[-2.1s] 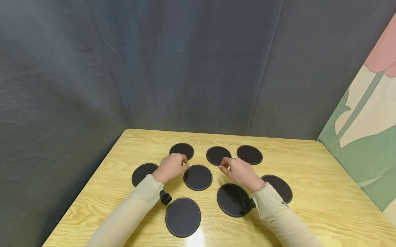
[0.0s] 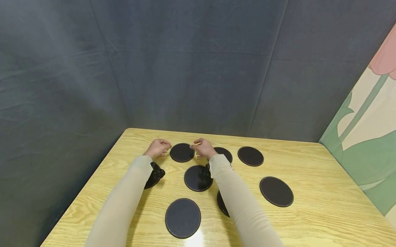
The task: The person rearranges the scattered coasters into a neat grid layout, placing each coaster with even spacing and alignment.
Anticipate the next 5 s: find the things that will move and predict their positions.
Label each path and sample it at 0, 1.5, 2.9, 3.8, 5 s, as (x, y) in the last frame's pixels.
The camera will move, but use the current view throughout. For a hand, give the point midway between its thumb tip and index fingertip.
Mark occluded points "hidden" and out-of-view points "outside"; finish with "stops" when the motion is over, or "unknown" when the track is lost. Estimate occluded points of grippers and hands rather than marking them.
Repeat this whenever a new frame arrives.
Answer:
round black coaster: (182, 152) (182, 153) (187, 141) (187, 145) (185, 149)
left hand: (175, 145) (177, 148) (181, 137) (182, 142) (180, 146)

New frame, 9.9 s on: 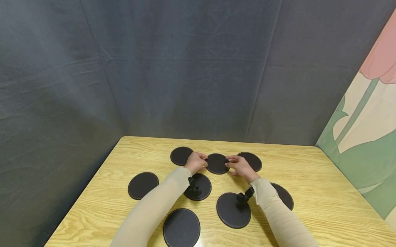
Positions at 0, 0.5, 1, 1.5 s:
round black coaster: (217, 163) (216, 159) (212, 154) (209, 154)
left hand: (212, 162) (211, 158) (206, 152) (203, 151)
right hand: (230, 161) (229, 158) (226, 153) (223, 152)

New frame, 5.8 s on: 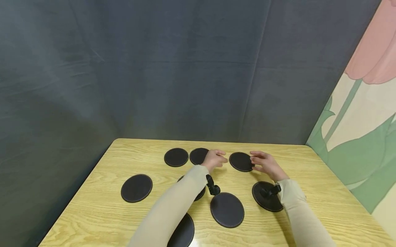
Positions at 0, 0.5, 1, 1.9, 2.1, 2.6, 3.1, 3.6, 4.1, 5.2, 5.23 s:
round black coaster: (241, 162) (241, 162) (241, 162) (241, 162) (241, 162) (235, 157) (229, 157) (228, 155) (228, 157) stops
left hand: (231, 157) (235, 157) (237, 158) (238, 159) (237, 160) (230, 156) (223, 155) (223, 154) (222, 156) stops
right hand: (254, 155) (258, 157) (259, 157) (256, 157) (255, 157) (250, 155) (244, 154) (243, 153) (241, 155) stops

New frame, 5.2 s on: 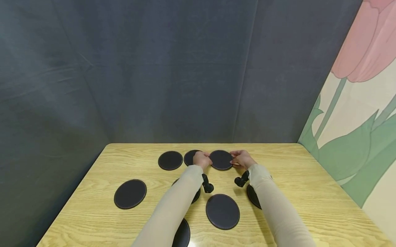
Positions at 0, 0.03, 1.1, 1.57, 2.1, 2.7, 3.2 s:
left hand: (216, 159) (216, 159) (216, 160) (216, 160) (216, 159) (212, 152) (200, 153)
right hand: (235, 158) (235, 158) (233, 159) (234, 160) (234, 159) (234, 152) (222, 157)

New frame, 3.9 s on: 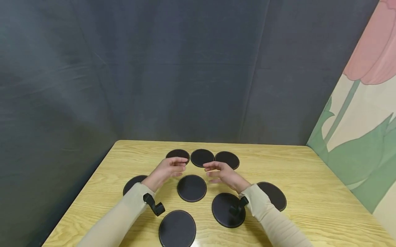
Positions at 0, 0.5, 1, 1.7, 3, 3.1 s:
round black coaster: (192, 188) (192, 188) (192, 188) (191, 189) (185, 180) (184, 179)
left hand: (190, 164) (181, 176) (182, 184) (183, 184) (176, 176) (175, 175)
right hand: (210, 170) (208, 176) (208, 179) (206, 180) (201, 174) (200, 173)

